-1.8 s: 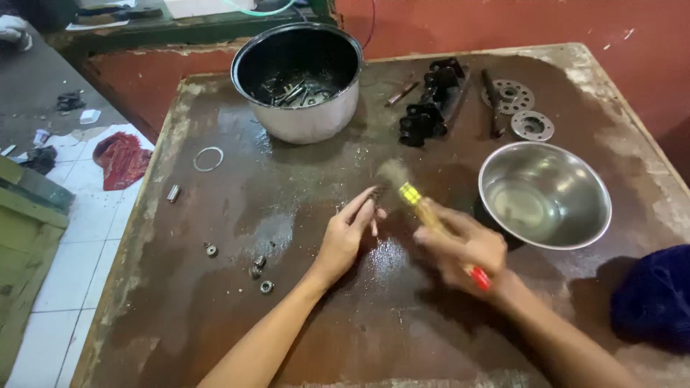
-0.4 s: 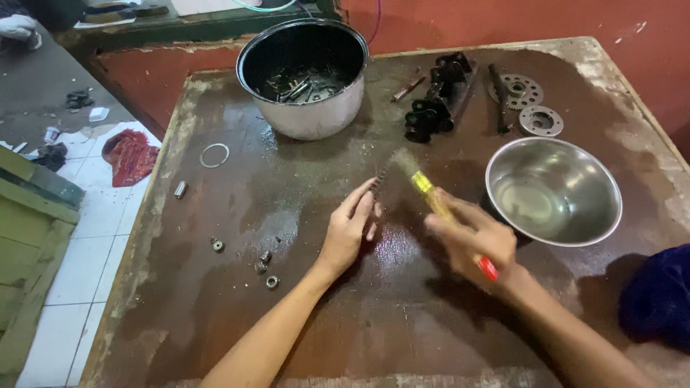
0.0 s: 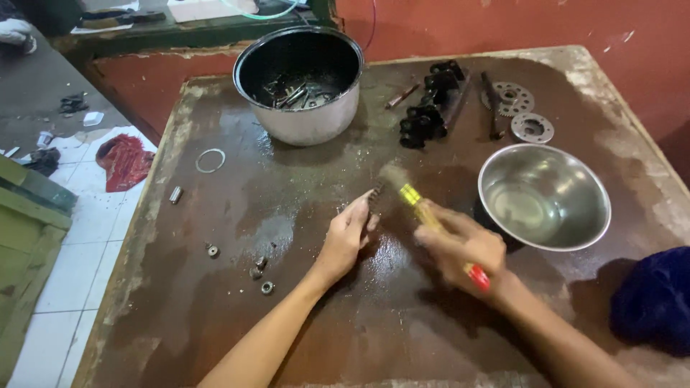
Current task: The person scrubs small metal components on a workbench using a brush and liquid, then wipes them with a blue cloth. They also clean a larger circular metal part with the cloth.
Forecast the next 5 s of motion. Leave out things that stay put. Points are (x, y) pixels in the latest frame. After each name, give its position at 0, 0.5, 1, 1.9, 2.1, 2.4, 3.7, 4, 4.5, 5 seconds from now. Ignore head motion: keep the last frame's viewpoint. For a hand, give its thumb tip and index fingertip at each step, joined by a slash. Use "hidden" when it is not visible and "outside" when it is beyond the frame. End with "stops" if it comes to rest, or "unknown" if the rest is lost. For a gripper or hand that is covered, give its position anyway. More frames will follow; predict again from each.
paintbrush with red-tipped wooden handle: (431, 221) (431, 218) (415, 244) (414, 247) (440, 212) (427, 227) (413, 246) (418, 243) (420, 237) (440, 212)
left hand: (364, 204)/(380, 193) (370, 204)/(370, 179) (363, 204)/(377, 193) (368, 211)/(373, 184) (368, 205)/(378, 190) (362, 204)/(377, 192) (352, 199)/(368, 185) (356, 199)/(371, 189) (372, 208)/(375, 186) (378, 207)/(381, 187)
right hand: (424, 246)/(417, 229) (428, 233)/(426, 222) (419, 263)/(400, 259) (426, 266)/(400, 262) (432, 233)/(421, 224) (427, 241)/(414, 232) (408, 266)/(406, 226) (411, 260)/(410, 233) (421, 260)/(401, 249) (434, 226)/(430, 216)

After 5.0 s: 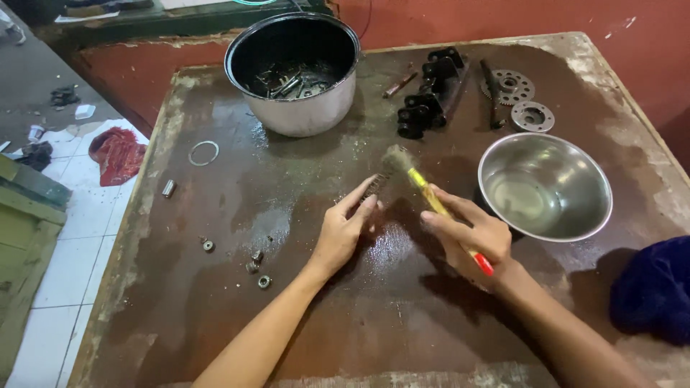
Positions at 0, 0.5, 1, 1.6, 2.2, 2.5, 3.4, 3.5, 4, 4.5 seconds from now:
paintbrush with red-tipped wooden handle: (437, 205) (416, 231) (415, 228) (555, 197) (594, 179) (475, 191) (415, 233) (431, 208) (415, 234) (409, 237)
long metal coil spring: (378, 183) (381, 172) (378, 172) (377, 185) (376, 199) (376, 206) (375, 177) (375, 185) (380, 176) (380, 173)
left hand: (373, 200)/(377, 179) (359, 196)/(375, 183) (364, 201)/(367, 181) (376, 215)/(379, 196) (399, 228)/(399, 205) (367, 204)/(373, 186) (358, 201)/(366, 184) (365, 200)/(372, 183) (355, 197)/(371, 185) (361, 200)/(368, 180)
right hand: (431, 219)/(426, 210) (412, 251)/(409, 222) (416, 252)/(404, 239) (552, 182)/(549, 161) (608, 153)/(594, 161) (488, 194)/(479, 188) (420, 245)/(412, 234) (419, 226)/(413, 216) (419, 249)/(412, 230) (417, 247)/(406, 239)

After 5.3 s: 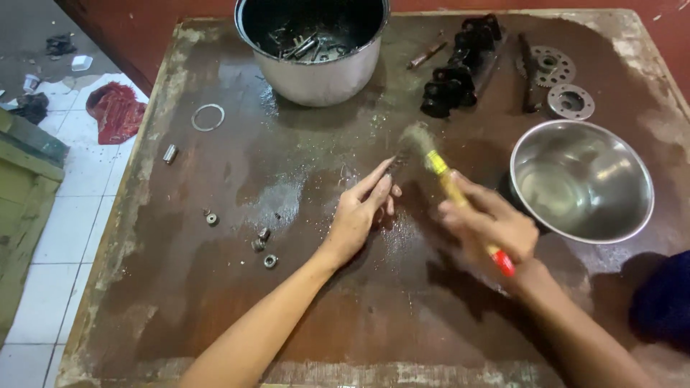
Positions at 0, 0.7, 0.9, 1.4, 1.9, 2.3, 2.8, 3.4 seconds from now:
paintbrush with red-tipped wooden handle: (454, 193) (426, 226) (448, 200) (453, 201) (425, 228) (456, 195) (443, 218) (460, 202)
long metal coil spring: (398, 162) (400, 150) (398, 161) (406, 152) (406, 157) (395, 169) (394, 166) (353, 174)
left hand: (387, 181)/(392, 160) (372, 186)/(386, 178) (383, 183)/(391, 165) (388, 187)/(386, 160) (363, 174)/(384, 169) (382, 179)/(390, 160) (384, 189)/(381, 161) (371, 170)/(366, 146)
right hand: (444, 228)/(437, 210) (433, 233)/(429, 202) (435, 226)/(432, 213) (440, 212)/(442, 174) (426, 239)/(423, 201) (441, 218)/(442, 185) (437, 239)/(434, 224) (453, 215)/(454, 204)

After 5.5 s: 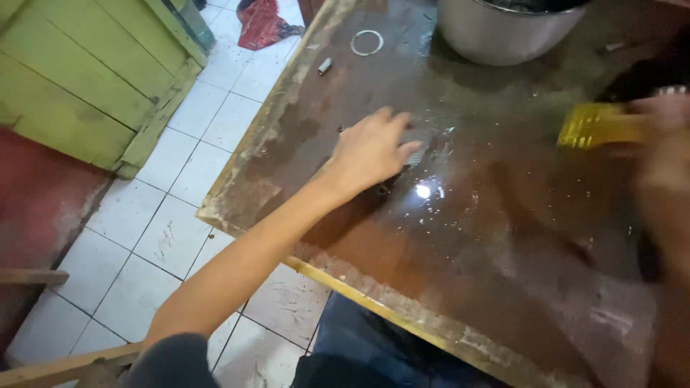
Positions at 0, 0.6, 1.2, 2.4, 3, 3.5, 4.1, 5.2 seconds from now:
paintbrush with red-tipped wooden handle: (620, 127) (521, 176) outside (557, 202) (491, 237) (498, 240) (533, 210) (551, 211)
pair of small metal fittings: hidden hidden (583, 185) (491, 162) (477, 166) (470, 163) hidden (485, 169)
left hand: (424, 145)/(415, 121) (401, 158)/(396, 149) (590, 170)/(583, 192) (503, 135)/(534, 129) (493, 128)/(521, 124) (476, 131)/(507, 124) (492, 135)/(528, 130) (494, 136)/(532, 128)
right hand: (618, 105)/(601, 111) (526, 150)/(516, 152) outside (543, 214)/(546, 214) (506, 246)/(507, 231) (513, 248)/(509, 238) (531, 215)/(533, 215) (543, 220)/(545, 218)

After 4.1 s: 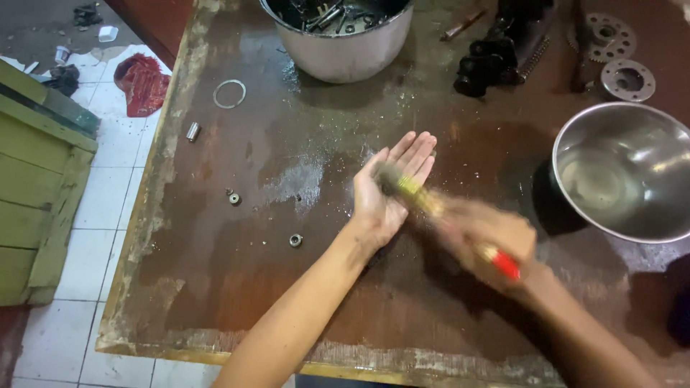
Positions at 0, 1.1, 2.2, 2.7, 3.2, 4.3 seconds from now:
paintbrush with red-tipped wooden handle: (442, 214) (458, 210) (450, 215) (451, 225) (440, 228) (441, 236)
right hand: (442, 220)/(444, 219) (454, 221)/(456, 218) (446, 227)/(446, 224) (454, 228)/(454, 223) (450, 228)/(450, 228) (451, 242)/(450, 238)

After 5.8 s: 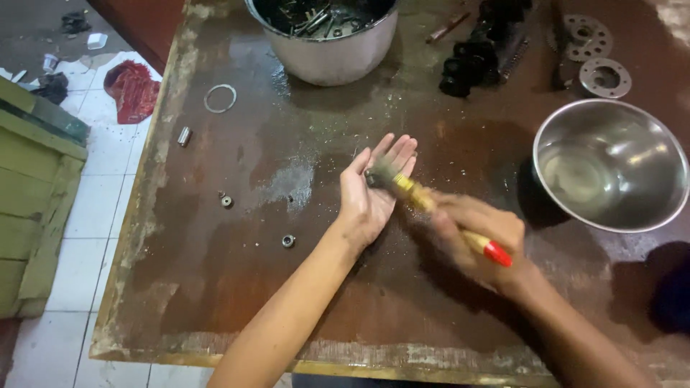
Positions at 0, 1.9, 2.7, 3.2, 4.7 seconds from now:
paintbrush with red-tipped wooden handle: (436, 209) (414, 218) (279, 227) (258, 222) (509, 194)
small ring-shaped metal bushing: (288, 241) hidden (211, 207) (206, 181) (287, 157)
small round metal roller: (226, 200) (226, 200) hidden hidden (293, 149)
short shiny metal sleeve: (184, 136) (184, 136) (184, 136) (184, 136) (302, 147)
left hand: (366, 150)/(395, 135) (298, 189)/(303, 178) (220, 214)/(209, 200) (210, 186)/(213, 175) (291, 133)/(307, 131)
right hand: (436, 222)/(435, 220) (398, 193)/(401, 198) (259, 214)/(276, 221) (238, 210)/(254, 213) (499, 165)/(490, 174)

